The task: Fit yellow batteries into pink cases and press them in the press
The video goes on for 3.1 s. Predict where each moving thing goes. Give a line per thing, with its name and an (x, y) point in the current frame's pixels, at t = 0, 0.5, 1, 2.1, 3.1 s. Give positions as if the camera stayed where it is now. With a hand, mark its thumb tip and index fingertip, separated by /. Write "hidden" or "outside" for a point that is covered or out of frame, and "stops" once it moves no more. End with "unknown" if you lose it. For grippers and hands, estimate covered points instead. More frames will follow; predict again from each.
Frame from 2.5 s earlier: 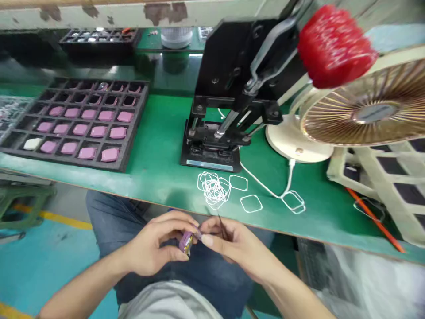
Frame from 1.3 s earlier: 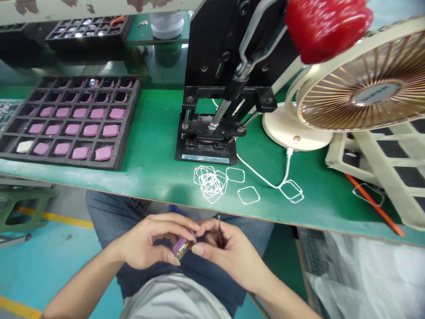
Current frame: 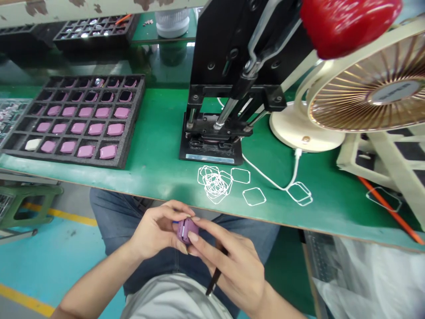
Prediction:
black tweezers: (215, 276) (207, 271) hidden (232, 274) hidden
pink case with battery: (183, 230) (185, 225) (189, 225) (196, 230) (194, 158)
pink case cover: (191, 230) (189, 225) (189, 223) (197, 228) (194, 157)
left hand: (189, 257)/(182, 217) (190, 249)/(182, 210) (182, 222)/(180, 203) (193, 228)/(196, 222) (196, 159)/(201, 157)
right hand: (202, 242)/(189, 235) (208, 243)/(188, 227) (196, 231)/(196, 222) (205, 234)/(200, 225) unknown

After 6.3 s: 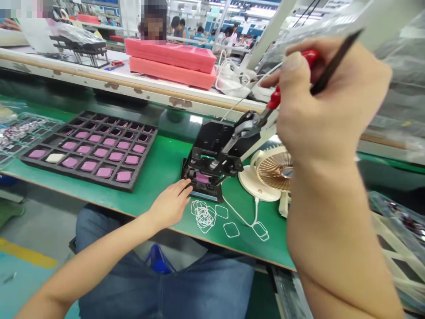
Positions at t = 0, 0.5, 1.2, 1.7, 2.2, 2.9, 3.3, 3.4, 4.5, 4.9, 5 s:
black tweezers: (335, 62) (285, 171) (248, 250) (247, 248) (217, 260) (213, 272) (216, 264) (216, 263) (413, 276) (390, 259) (393, 260)
red-handled press lever: (292, 75) (274, 108) (251, 149) stops
pink case with battery: hidden hidden hidden (165, 187) (184, 231) (182, 232) (185, 232) (185, 231) hidden hidden hidden
left hand: (187, 200)/(193, 189) (176, 195)/(185, 190) (154, 137)/(149, 133) (164, 177)/(167, 174) (194, 230)/(192, 220) (192, 233)/(191, 222) (186, 228)/(189, 220) (185, 225)/(189, 219) unknown

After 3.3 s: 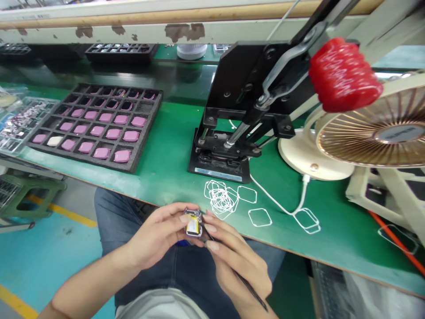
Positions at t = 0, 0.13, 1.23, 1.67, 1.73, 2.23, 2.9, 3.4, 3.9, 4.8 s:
black tweezers: (236, 270) (236, 268) outside outside outside outside (232, 253) (226, 264) (221, 238) outside
pink case with battery: (193, 223) (193, 222) hidden hidden hidden (220, 234) (199, 214) (201, 217) (201, 226) (226, 265)
right hand: (209, 241)/(206, 243) (213, 243)/(211, 246) outside outside outside outside (202, 234)/(204, 233) (200, 236)/(202, 235) (203, 237)/(206, 214) outside

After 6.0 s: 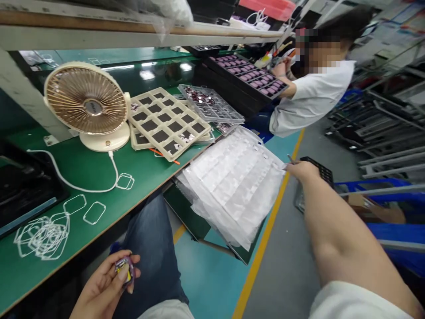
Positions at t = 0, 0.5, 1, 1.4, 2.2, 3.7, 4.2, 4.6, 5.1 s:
black tweezers: (292, 160) (168, 214) (73, 274) (65, 298) (88, 283) (56, 312) (71, 268) outside hidden
pink case with battery: (124, 269) (100, 276) outside outside (27, 305) (17, 318) (31, 311) outside outside
pink case cover: hidden (156, 220) (56, 280) (42, 304) (54, 285) (20, 315) (32, 309) outside outside
left hand: (129, 264)/(130, 252) (102, 270)/(112, 249) outside/(31, 287) outside/(38, 294) outside/(29, 281) outside (40, 318)/(12, 297) outside outside/(6, 215)
right hand: (284, 159)/(290, 162) (156, 218)/(159, 211) (60, 281)/(46, 285) (56, 306)/(20, 310) (61, 296)/(52, 289) (36, 314)/(37, 309) (30, 289)/(66, 296) outside unknown

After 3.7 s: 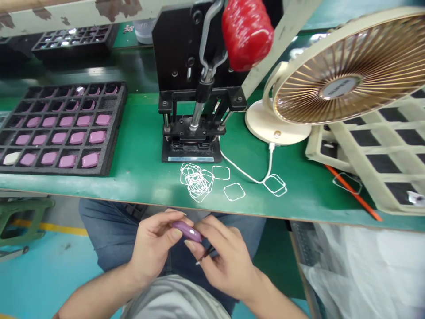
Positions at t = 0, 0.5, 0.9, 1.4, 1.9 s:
black tweezers: (207, 253) (225, 233) (375, 263) hidden hidden
red-handled press lever: (247, 31) (247, 31) (247, 31) outside outside
pink case with battery: (187, 231) (194, 236) (182, 194) (184, 157) (156, 144)
pink case cover: (188, 230) (195, 235) (182, 193) (184, 157) (156, 144)
left hand: (183, 230)/(181, 214) (194, 245)/(199, 221) (180, 194)/(194, 187) (187, 156)/(191, 154) (158, 146)/(156, 140)
right hand: (192, 238)/(190, 234) (202, 222)/(204, 243) (271, 194)/(243, 203) unknown

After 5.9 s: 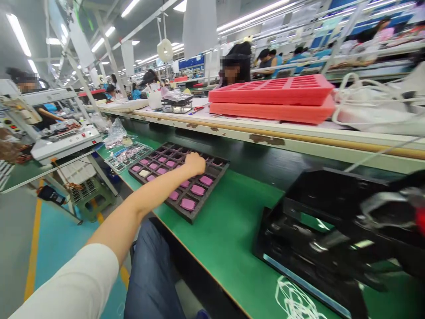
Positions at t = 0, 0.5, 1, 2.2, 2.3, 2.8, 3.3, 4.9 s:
pink case with battery: hidden hidden (244, 275) outside (259, 318) (255, 315) (258, 308) hidden
left hand: (206, 169)/(203, 162) (213, 161)/(209, 157) (241, 260)/(253, 262) outside/(275, 308) outside/(275, 307) outside/(270, 304) (264, 308)/(268, 297) unknown

